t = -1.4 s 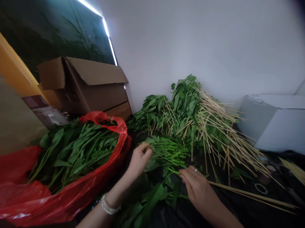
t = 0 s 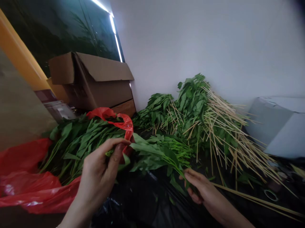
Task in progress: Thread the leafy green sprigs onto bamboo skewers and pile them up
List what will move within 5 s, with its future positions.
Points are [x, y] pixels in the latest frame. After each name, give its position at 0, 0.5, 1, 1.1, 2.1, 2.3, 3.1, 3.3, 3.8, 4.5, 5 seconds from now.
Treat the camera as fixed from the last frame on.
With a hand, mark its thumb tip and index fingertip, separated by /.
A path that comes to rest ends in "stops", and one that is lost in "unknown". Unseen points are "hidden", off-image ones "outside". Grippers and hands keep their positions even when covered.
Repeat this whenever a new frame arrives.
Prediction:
bunch of leafy green sprigs: [163, 156] [189, 134] [175, 142] [172, 148] [178, 149] [178, 151] [173, 162] [171, 164] [170, 162] [169, 161] [173, 169]
left hand: [123, 146]/[128, 144] [172, 168]/[172, 162] [167, 156]/[171, 149] [169, 163]/[170, 153] [174, 181]/[178, 159] [172, 178]/[176, 162] [165, 156]/[166, 155] [162, 156]/[161, 159] [158, 184]/[161, 192] [167, 167]/[172, 164] [168, 166]/[170, 163]
right hand: [184, 172]/[184, 180] [195, 163]/[192, 170] [192, 163]/[190, 170] [192, 165]/[190, 167] [193, 164]/[190, 162] [192, 165]/[189, 164] [185, 170]/[181, 173] [184, 170]/[180, 173] [190, 167]/[188, 167] [187, 169]/[186, 172] [185, 173]/[183, 177]

